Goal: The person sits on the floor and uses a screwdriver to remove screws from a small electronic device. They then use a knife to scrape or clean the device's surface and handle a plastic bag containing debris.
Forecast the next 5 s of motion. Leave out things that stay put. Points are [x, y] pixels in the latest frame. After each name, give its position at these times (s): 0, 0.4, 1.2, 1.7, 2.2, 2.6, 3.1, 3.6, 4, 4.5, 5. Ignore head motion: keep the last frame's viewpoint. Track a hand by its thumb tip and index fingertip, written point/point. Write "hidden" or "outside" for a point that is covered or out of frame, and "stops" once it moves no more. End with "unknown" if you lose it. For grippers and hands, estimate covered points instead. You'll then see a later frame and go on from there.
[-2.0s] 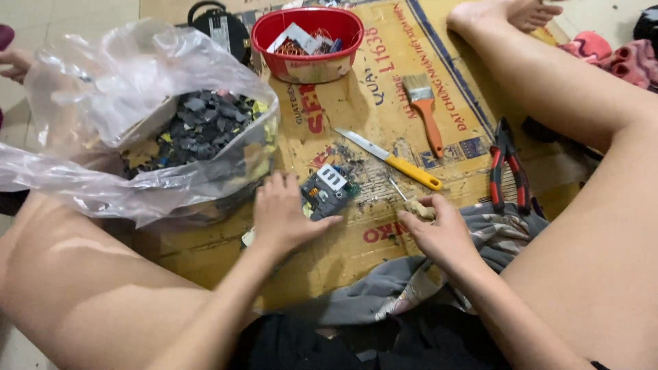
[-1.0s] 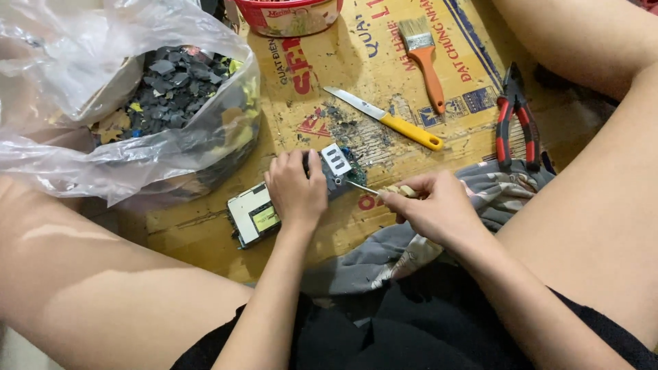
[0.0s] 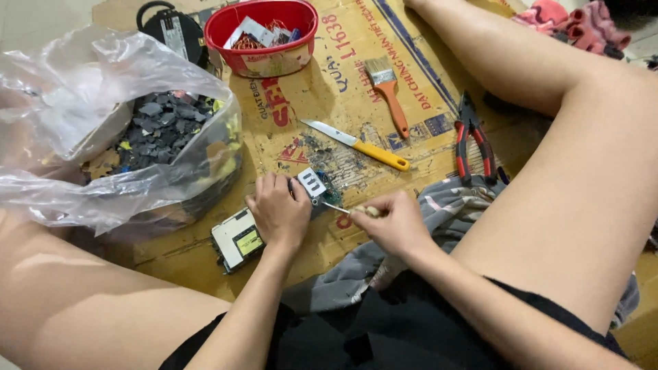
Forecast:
screwdriver with wrapped beige handle: [357, 212] [347, 209] [328, 225] [334, 221] [338, 222] [365, 203] [358, 213] [345, 222] [335, 224] [326, 234] [327, 230]
gray and white circuit board device: [275, 221] [275, 221] [271, 223] [265, 224] [268, 221] [269, 224] [268, 225] [268, 224] [266, 224] stops
left hand: [293, 182]/[294, 184] [294, 183]/[293, 185] [291, 182]/[286, 185] [289, 181]/[284, 185] stops
right hand: [356, 219]/[356, 215] [343, 212]/[346, 224] [320, 223]/[324, 235] [321, 218]/[334, 227] [339, 225]/[342, 240] [364, 204]/[361, 219] [351, 216]/[355, 237] [351, 223]/[352, 239] [337, 226]/[338, 241] [321, 234]/[331, 258] [321, 231]/[328, 251]

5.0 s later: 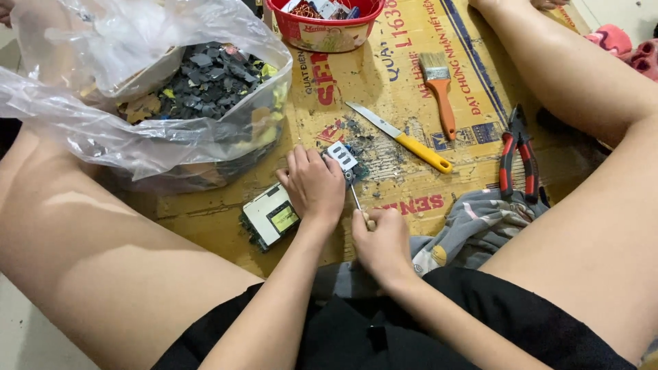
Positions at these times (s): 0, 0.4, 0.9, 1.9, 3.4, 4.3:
screwdriver with wrapped beige handle: [363, 214] [366, 211] [355, 201] [423, 176] [260, 62] [298, 148]
gray and white circuit board device: [302, 196] [302, 198] [304, 199] [314, 192] [307, 214] [307, 214]
left hand: [327, 160]/[321, 159] [326, 161]/[320, 160] [328, 161]/[320, 161] [367, 173]/[365, 160] [198, 103]/[198, 74] [25, 122]/[24, 118]
right hand: [357, 214]/[360, 235] [361, 216]/[369, 231] [351, 201]/[357, 219] [410, 177]/[414, 193] [233, 71]/[253, 63] [287, 163]/[292, 172]

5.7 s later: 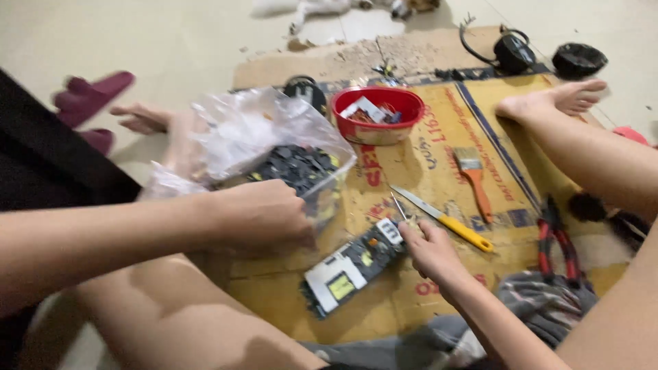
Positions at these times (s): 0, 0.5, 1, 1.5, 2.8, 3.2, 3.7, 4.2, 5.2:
screwdriver with wrapped beige handle: [407, 221] [430, 248] [423, 250] [421, 243] hidden [436, 248] [434, 232] [428, 243] [410, 232]
gray and white circuit board device: [355, 267] [351, 241] [347, 244] [346, 247] [343, 258] [345, 251] [353, 257] stops
small white connector piece: hidden hidden hidden hidden hidden [400, 243] [411, 210] [400, 213] [384, 217]
left hand: [300, 244]/[292, 236] [378, 244]/[344, 218] [370, 246]/[352, 215] [375, 252]/[359, 217] [370, 237]/[358, 229] [351, 222]/[351, 227] [418, 223]/[409, 197] [435, 195]/[440, 208] [355, 181]/[368, 182]
right hand: [401, 225]/[405, 240] [428, 254]/[427, 264] [423, 257]/[417, 248] [422, 251]/[424, 252] [412, 223]/[412, 224] [447, 261]/[457, 256] [428, 257]/[453, 256] [420, 261]/[425, 247] [415, 265]/[418, 264]

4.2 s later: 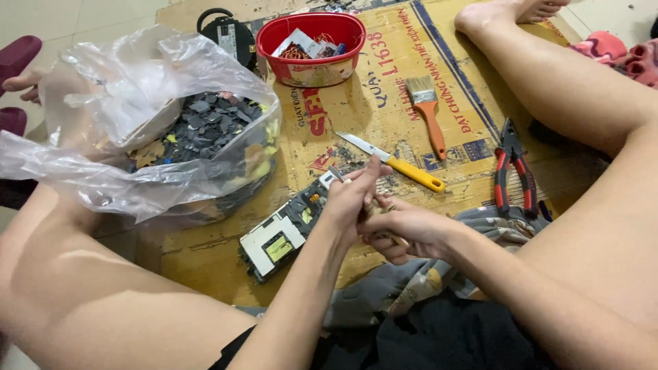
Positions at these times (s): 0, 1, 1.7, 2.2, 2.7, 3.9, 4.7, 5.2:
screwdriver with wrapped beige handle: [370, 211] [343, 200] [361, 220] [383, 203] [374, 191] [383, 182] stops
small white connector piece: [341, 179] [331, 184] hidden hidden [351, 204] [357, 199] [361, 201] [359, 206]
left hand: [376, 157]/[387, 170] [298, 145]/[311, 145] [325, 164]/[330, 166] [317, 176]/[322, 189] [363, 214]/[368, 217] [356, 204]/[359, 198] [361, 203]/[358, 198] [355, 189]/[348, 187]
right hand: [361, 230]/[368, 215] [348, 236]/[351, 235] [367, 252]/[376, 240] [363, 228]/[376, 238] [347, 200]/[360, 215] [367, 194]/[367, 207] stops

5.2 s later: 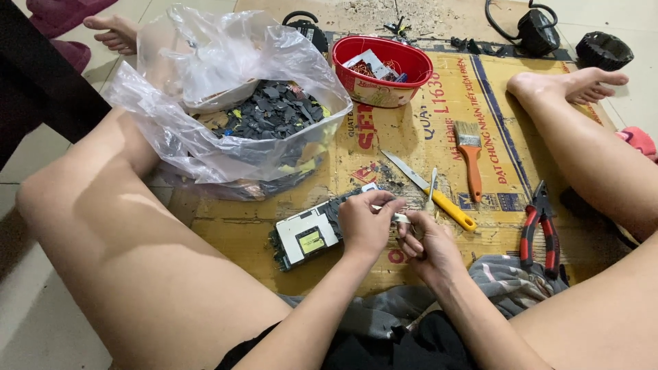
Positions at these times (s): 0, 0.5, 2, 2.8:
screwdriver with wrapped beige handle: [429, 205] [448, 205] [447, 207] [467, 208]
small white connector piece: [401, 218] [416, 210] [418, 212] hidden
small dark gray fragment: [386, 209] [363, 181] [368, 180] hidden
left hand: [401, 202]/[394, 198] [366, 172]/[362, 181] [382, 185]/[373, 181] [372, 147]/[365, 161]
right hand: [408, 212]/[410, 219] [427, 210]/[422, 203] [425, 206]/[424, 213] [429, 210]/[431, 209]

